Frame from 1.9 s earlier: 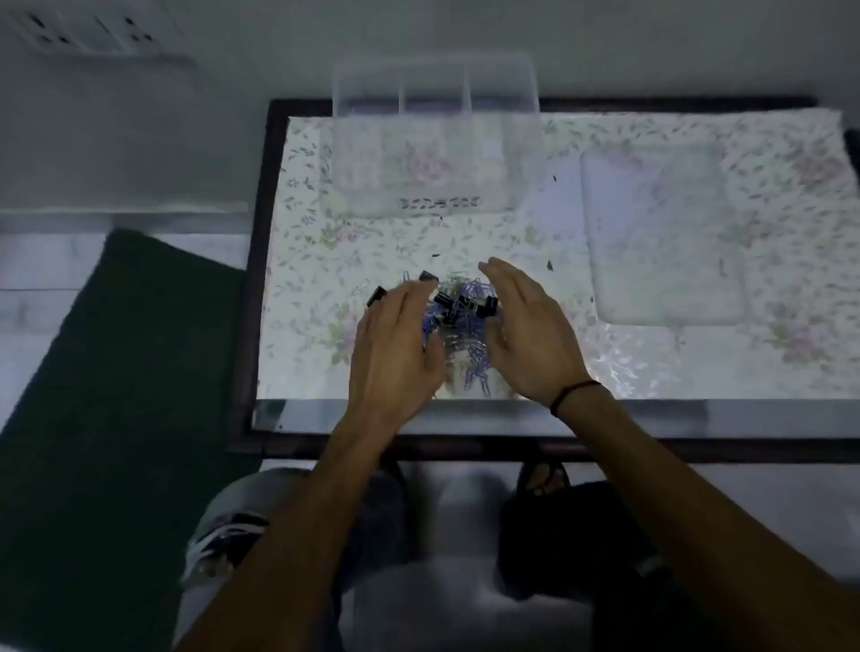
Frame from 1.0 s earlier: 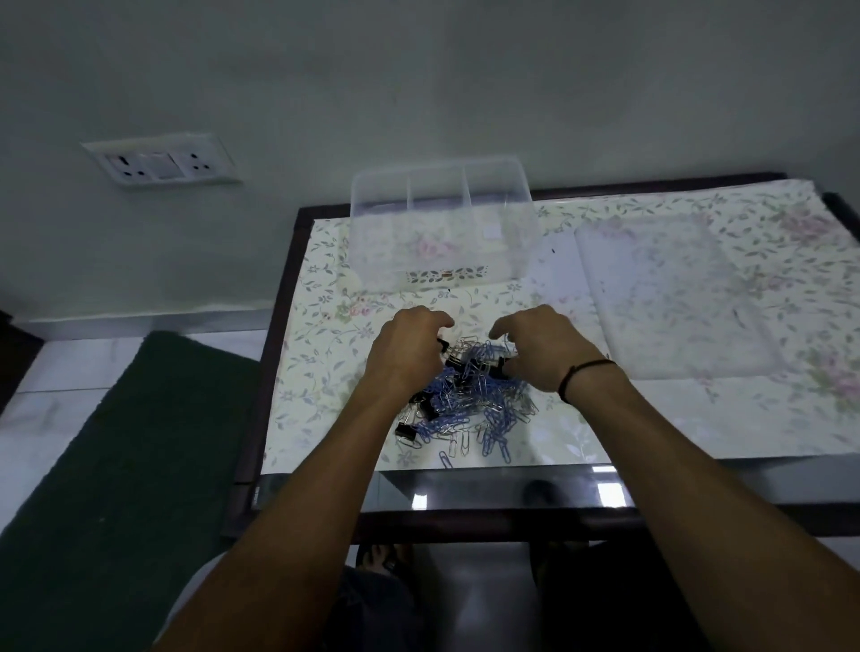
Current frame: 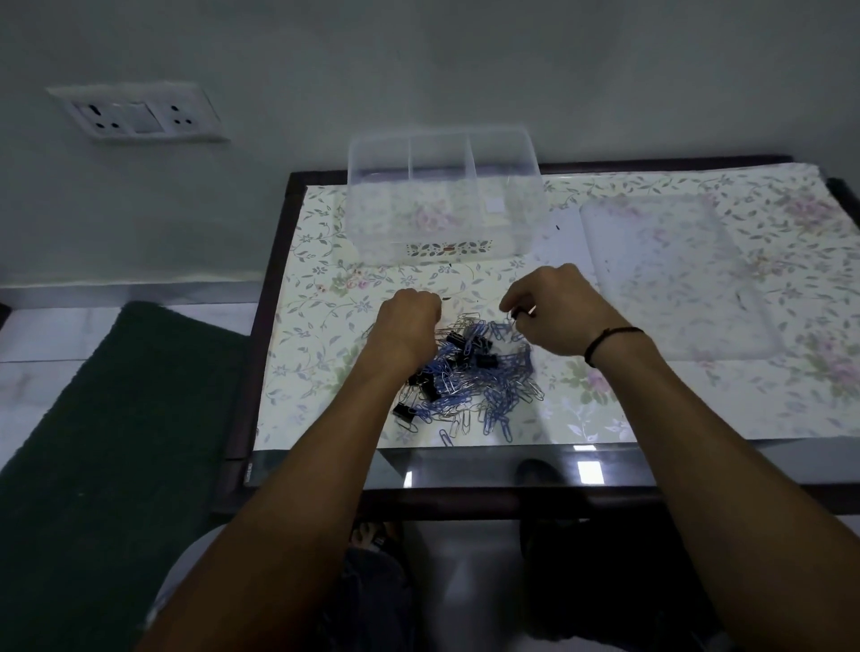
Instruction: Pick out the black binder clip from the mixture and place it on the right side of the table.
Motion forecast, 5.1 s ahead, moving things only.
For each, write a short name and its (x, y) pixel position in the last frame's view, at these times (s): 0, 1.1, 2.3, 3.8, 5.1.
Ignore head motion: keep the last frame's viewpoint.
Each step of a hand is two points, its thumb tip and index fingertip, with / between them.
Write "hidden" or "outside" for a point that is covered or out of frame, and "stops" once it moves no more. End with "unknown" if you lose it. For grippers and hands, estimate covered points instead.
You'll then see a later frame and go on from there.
black binder clip: (519, 312) (535, 297) (607, 386) stops
black binder clip: hidden hidden hidden (434, 329) (585, 378)
left hand: (418, 335)/(430, 321) (424, 309)/(421, 295) (548, 358)/(557, 347) (432, 324)/(444, 314) (569, 380)/(575, 370)
right hand: (529, 307)/(504, 304) (545, 299)/(520, 290) (599, 369)/(591, 356) (491, 318)/(501, 325) (609, 380)/(620, 354)

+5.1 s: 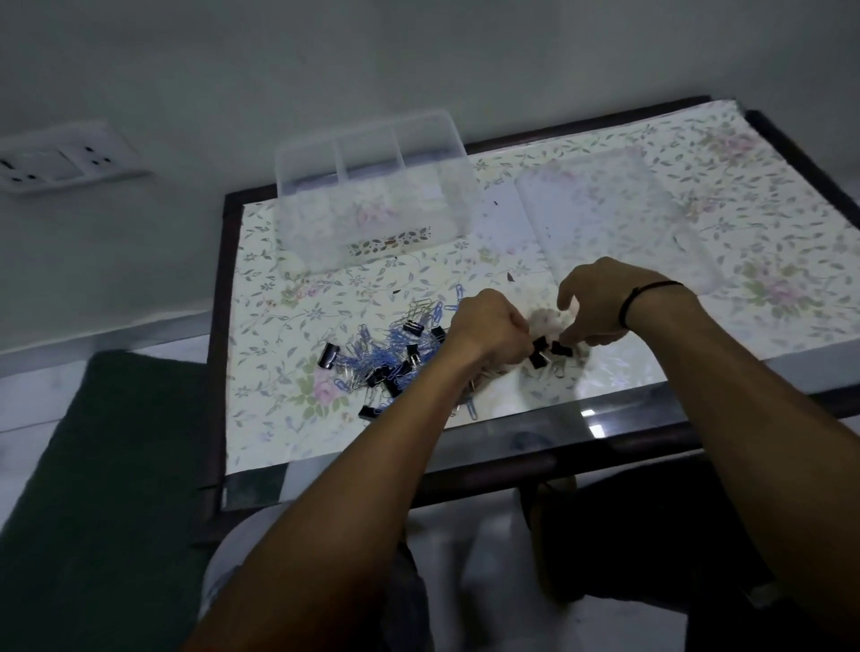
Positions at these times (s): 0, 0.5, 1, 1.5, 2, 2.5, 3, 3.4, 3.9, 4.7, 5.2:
black binder clip: (328, 355) (329, 350) hidden hidden hidden hidden hidden (388, 304) (554, 329) hidden hidden
black binder clip: (413, 328) (413, 328) (414, 328) (415, 328) (417, 328) (405, 337) (404, 335) (452, 256) (588, 334) hidden hidden
left hand: (521, 348)/(526, 337) (343, 355)/(326, 335) (329, 361)/(326, 354) (341, 361)/(326, 365) (330, 330)/(325, 336) (349, 327)/(341, 331) (350, 325)/(344, 326) (408, 279)/(407, 295) (557, 342)/(554, 328) (412, 328)/(412, 320) (401, 395)/(384, 367)
right hand: (558, 341)/(567, 314) (419, 320)/(405, 297) (407, 326)/(413, 324) (412, 329)/(413, 318) (421, 320)/(417, 306) (420, 342)/(409, 321) (406, 347)/(403, 330) (445, 274)/(457, 253) (591, 335)/(581, 327) (451, 329)/(436, 316) (451, 338)/(439, 332)

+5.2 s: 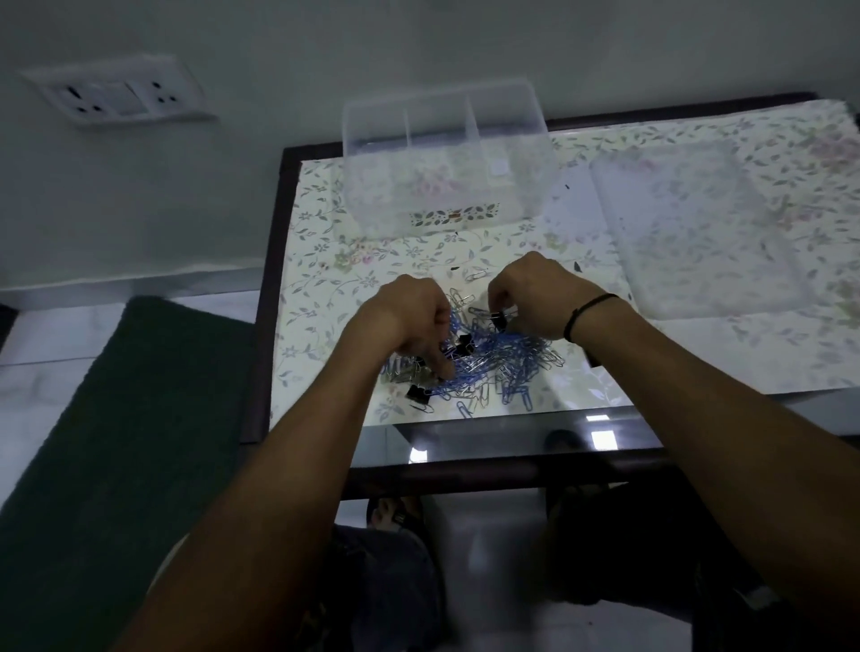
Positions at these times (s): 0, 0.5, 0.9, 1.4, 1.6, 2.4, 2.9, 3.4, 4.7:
black binder clip: (499, 321) (503, 312) (512, 282) (630, 264) (659, 314) hidden hidden hidden hidden
black binder clip: (426, 347) (424, 339) (447, 305) (564, 298) (631, 324) hidden hidden hidden hidden
black binder clip: hidden hidden (447, 337) (447, 337) (447, 337) (447, 337) (462, 330) (425, 295) (485, 255)
black binder clip: (418, 394) (418, 394) (418, 394) (418, 394) (418, 394) (418, 394) (418, 394) (418, 394) (519, 320)
left hand: (457, 376)/(440, 344) (421, 318)/(432, 313) (431, 294)/(440, 284) (549, 285)/(548, 275) (617, 312)/(622, 301) (457, 287)/(466, 278) (471, 360)/(471, 331) (437, 314)/(434, 296) (486, 269)/(496, 261)
right hand: (512, 323)/(499, 315) (506, 327)/(501, 311) (507, 289)/(507, 284) (623, 280)/(619, 278) (660, 326)/(655, 325) (580, 290)/(562, 275) (489, 325)/(481, 316) (453, 346)/(451, 334) (514, 311)/(506, 296)

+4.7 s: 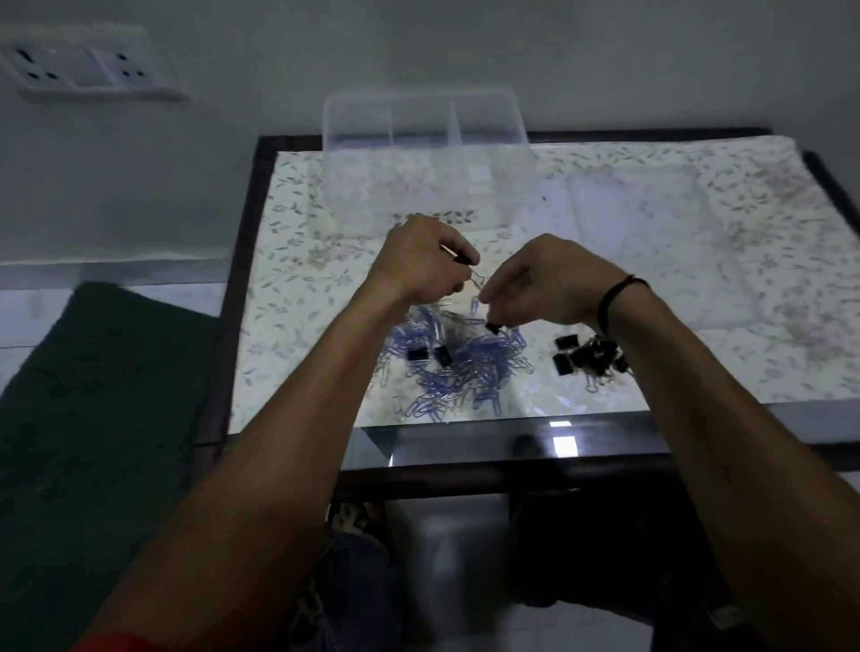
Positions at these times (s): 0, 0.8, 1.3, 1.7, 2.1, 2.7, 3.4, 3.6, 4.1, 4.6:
black binder clip: (462, 259) (602, 341) hidden hidden hidden hidden hidden hidden hidden hidden
black binder clip: (493, 327) (648, 359) stops
black binder clip: (417, 354) (417, 354) (417, 354) (418, 351) (419, 349) (422, 346) (427, 344) (429, 343) (432, 342) (419, 303)
black binder clip: (442, 356) (442, 356) (442, 356) (449, 358) (456, 359) (466, 362) (452, 348) (468, 337) (472, 316) (477, 312)
left hand: (463, 274)/(473, 267) (576, 335)/(588, 314) (470, 307)/(478, 297) (421, 378)/(422, 342) (427, 355)/(422, 338) (415, 350)/(428, 324) (422, 354)/(420, 340) (429, 336)/(425, 337) (425, 362)/(440, 338) (414, 305)/(424, 303)
right hand: (489, 317)/(482, 301) (652, 343)/(635, 332) (524, 323)/(522, 309) (439, 351)/(447, 342) (437, 351)/(450, 348) (472, 381)/(456, 355) (450, 368)/(450, 343) (461, 357)/(457, 340) (470, 323)/(457, 319) (473, 319)/(461, 315)

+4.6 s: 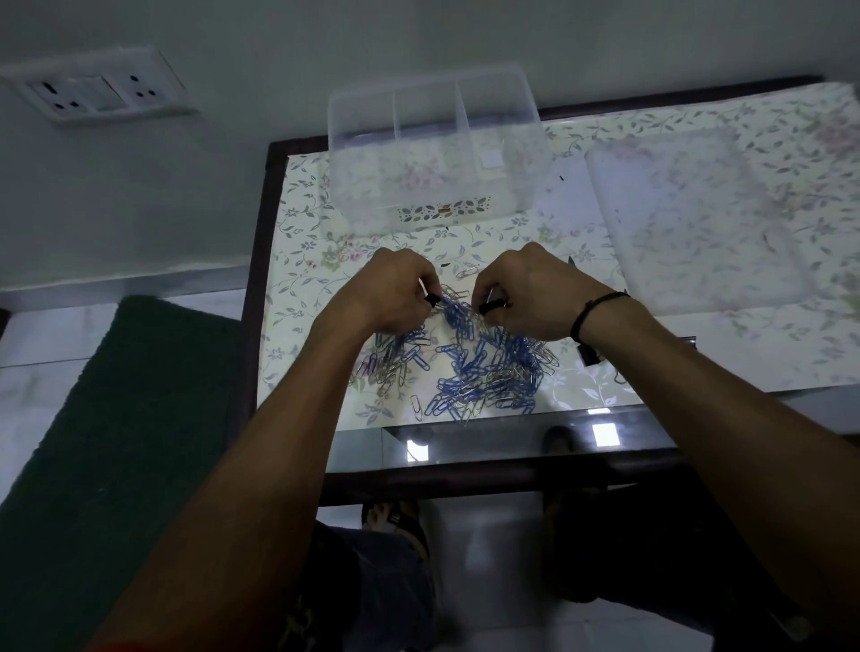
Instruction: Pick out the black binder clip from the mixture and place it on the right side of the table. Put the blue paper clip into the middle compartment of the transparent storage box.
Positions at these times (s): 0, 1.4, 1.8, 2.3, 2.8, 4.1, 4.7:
bunch of blue paper clips: (480, 367) (480, 367) (480, 367) (480, 367) (470, 357) (459, 367) (475, 353)
left hand: (427, 302)/(438, 298) (646, 304)/(645, 288) (476, 280)/(471, 271) (451, 303)/(439, 322) (462, 314)/(460, 252) (462, 416)/(444, 333) (438, 269)/(429, 226)
right hand: (489, 312)/(476, 309) (673, 316)/(658, 287) (591, 308)/(566, 289) (512, 311)/(502, 304) (495, 314)/(492, 256) (478, 430)/(469, 326) (462, 287)/(477, 218)

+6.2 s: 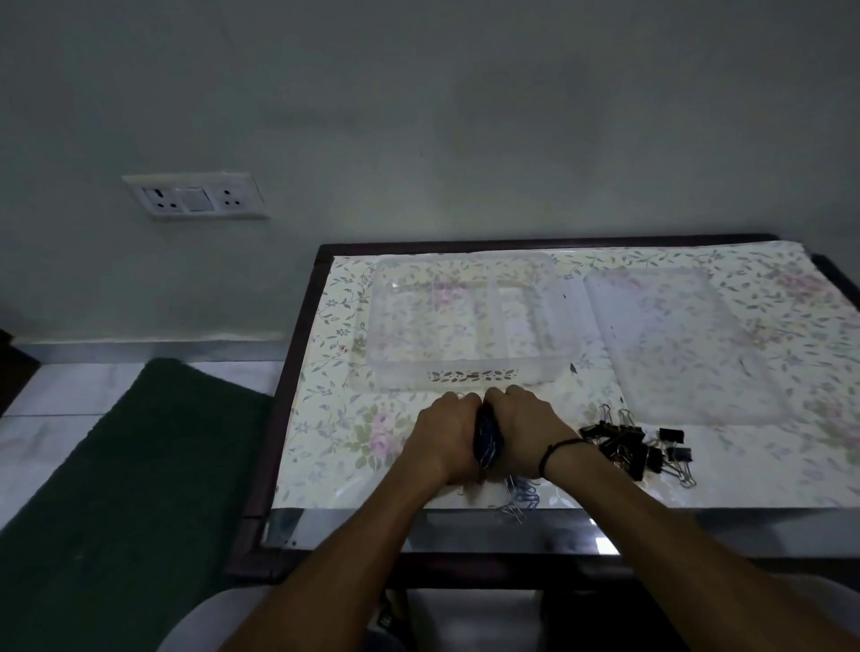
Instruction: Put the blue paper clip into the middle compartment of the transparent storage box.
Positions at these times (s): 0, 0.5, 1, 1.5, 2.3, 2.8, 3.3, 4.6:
bunch of blue paper clips: (486, 433) (483, 409) (465, 322) (466, 343) stops
small bunch of blue paper clips: hidden (494, 454) (494, 454) (494, 454) (494, 454) (489, 458) (487, 457) (488, 438)
left hand: (485, 471)/(477, 414) (477, 434)/(478, 417) (466, 354)/(462, 334) (462, 341)/(464, 325) (457, 436)/(476, 399) (452, 481)/(471, 410) (462, 488)/(444, 431) (481, 446)/(483, 437)
right hand: (485, 475)/(489, 413) (492, 428)/(491, 419) (471, 345)/(473, 336) (478, 333)/(478, 315) (526, 409)/(512, 390) (513, 461)/(504, 406) (496, 508)/(508, 423) (483, 449)/(489, 438)

